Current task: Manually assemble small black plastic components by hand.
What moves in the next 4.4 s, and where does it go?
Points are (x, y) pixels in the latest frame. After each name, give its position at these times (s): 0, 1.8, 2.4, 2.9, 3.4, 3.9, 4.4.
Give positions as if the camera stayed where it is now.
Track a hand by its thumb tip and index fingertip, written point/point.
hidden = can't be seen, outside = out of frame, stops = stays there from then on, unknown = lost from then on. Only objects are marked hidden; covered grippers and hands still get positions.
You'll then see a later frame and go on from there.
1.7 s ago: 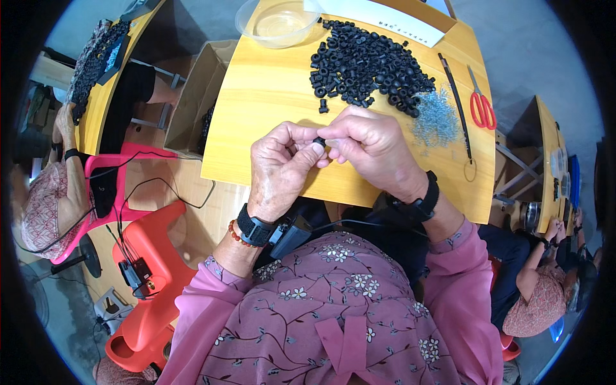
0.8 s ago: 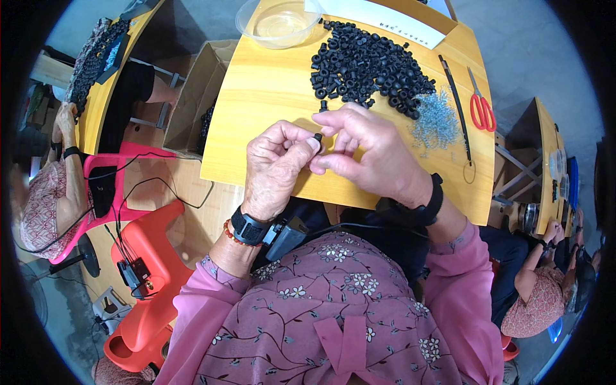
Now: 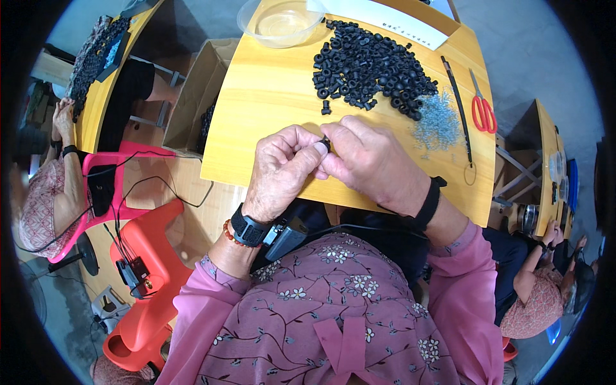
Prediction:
black plastic cord lock: (325, 144) hidden hidden hidden (322, 139) (316, 137) (301, 125)
left hand: (321, 145)/(323, 150) (315, 147)/(317, 149) (317, 140)/(320, 148) (314, 138)/(319, 145) (318, 141)/(323, 151) (321, 141)/(323, 149) (285, 128)/(299, 127)
right hand: (327, 161)/(334, 144) (330, 159)/(335, 152) (324, 158)/(334, 147) (321, 160)/(336, 147) (335, 153)/(343, 145) (332, 158)/(336, 148) (349, 172)/(356, 152)

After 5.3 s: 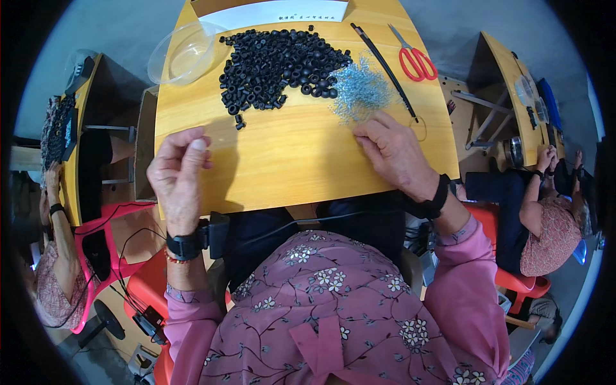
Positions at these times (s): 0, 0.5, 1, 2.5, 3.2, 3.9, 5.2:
round black plastic shell: hidden hidden hidden (319, 115) (307, 127) (283, 164) (275, 163)
left hand: (196, 141)/(197, 132) (221, 145)/(222, 137) (223, 142)/(224, 136) (298, 118)/(305, 104) (308, 135)/(305, 120) (280, 166)/(284, 154) (271, 168)/(273, 157)
right hand: (364, 139)/(364, 133) (375, 137)/(374, 131) (371, 139)/(373, 136) (374, 157)/(375, 151) (374, 156)/(372, 152) (341, 172)/(336, 165) (293, 170)/(278, 164)

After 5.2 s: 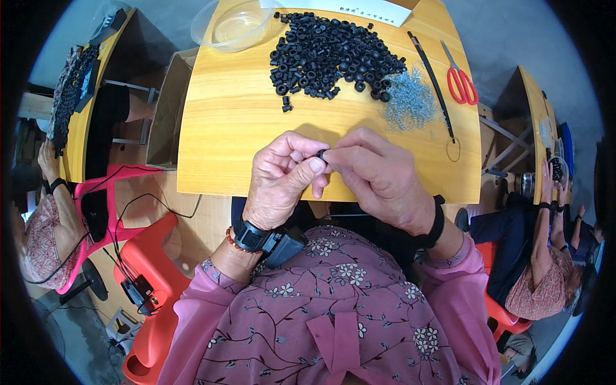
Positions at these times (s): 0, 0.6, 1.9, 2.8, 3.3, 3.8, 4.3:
small black plastic plunger: (287, 108) hidden (323, 112) (336, 134) (335, 142) (332, 149) (332, 151)
right hand: (342, 167)/(331, 157) (301, 115)/(291, 107) (335, 110)/(328, 103) (344, 135)/(337, 127) (342, 144)/(337, 137) (338, 153)/(336, 145) (339, 155)/(337, 146)

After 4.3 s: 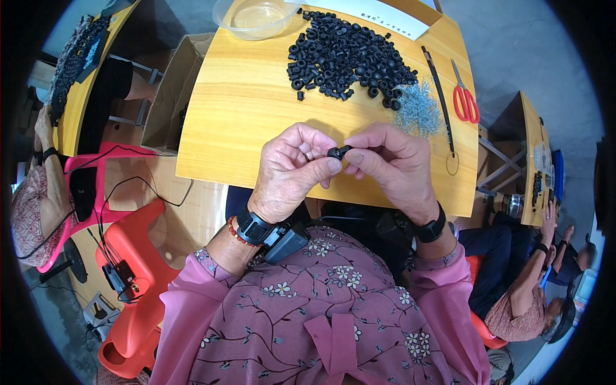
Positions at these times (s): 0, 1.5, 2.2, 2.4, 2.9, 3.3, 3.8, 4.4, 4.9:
left hand: (335, 161)/(329, 146) (333, 158)/(329, 147) (335, 157)/(336, 156) (330, 157)/(331, 158) (335, 151)/(339, 152) (335, 155)/(337, 158) (340, 161)/(339, 165) (338, 156)/(343, 160) (333, 149)/(337, 154)
right hand: (351, 155)/(348, 146) (341, 173)/(342, 151) (343, 172)/(349, 159) (335, 174)/(343, 159) (342, 171)/(354, 157) (343, 170)/(358, 158) (347, 178)/(360, 166) (343, 173)/(365, 163) (336, 169)/(356, 162)

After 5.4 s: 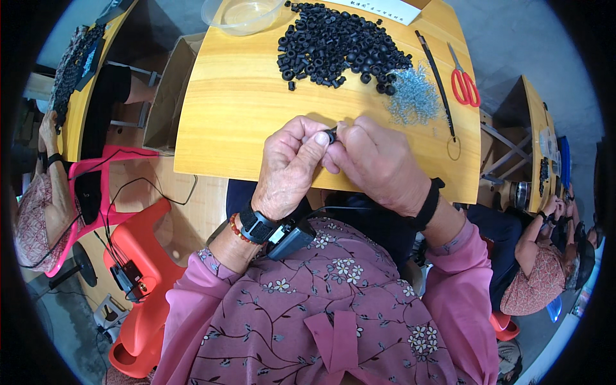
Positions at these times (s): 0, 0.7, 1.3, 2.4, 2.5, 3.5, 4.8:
right hand: (334, 153)/(351, 148) (338, 156)/(354, 147) (348, 141)/(348, 138) (346, 144)/(349, 141) (346, 145)/(350, 142) (329, 152)/(336, 132) (329, 163)/(338, 143)

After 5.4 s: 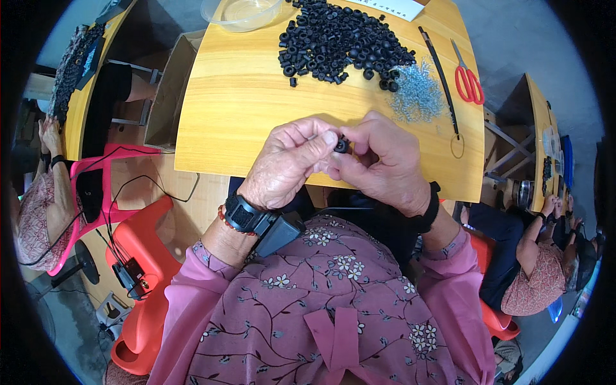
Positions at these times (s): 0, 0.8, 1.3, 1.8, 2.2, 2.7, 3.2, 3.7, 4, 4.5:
round black plastic shell: (341, 145) (333, 138) (335, 137) (322, 127) (312, 119) hidden hidden hidden hidden hidden
small black plastic plunger: (345, 141) hidden hidden hidden (315, 112) hidden hidden hidden hidden hidden
round black plastic shell: (369, 74) (369, 74) (369, 74) (369, 74) (369, 74) (369, 74) (369, 74) (369, 79) (361, 90) (352, 106)
left hand: (332, 134)/(339, 142) (324, 134)/(329, 133) (326, 136)/(333, 137) (328, 134)/(334, 136) (293, 118)/(305, 116) (141, 85)/(133, 83) (354, 90)/(369, 67) (347, 101)/(369, 76) (344, 101)/(362, 86) (344, 108)/(354, 100)
right hand: (338, 162)/(345, 140) (332, 155)/(331, 124) (335, 154)/(345, 136) (332, 155)/(340, 143) (369, 169)/(372, 151) (397, 167)/(399, 160) (396, 168)/(401, 161) (392, 172)/(399, 161) (438, 147)/(443, 137) (432, 139)/(435, 141)

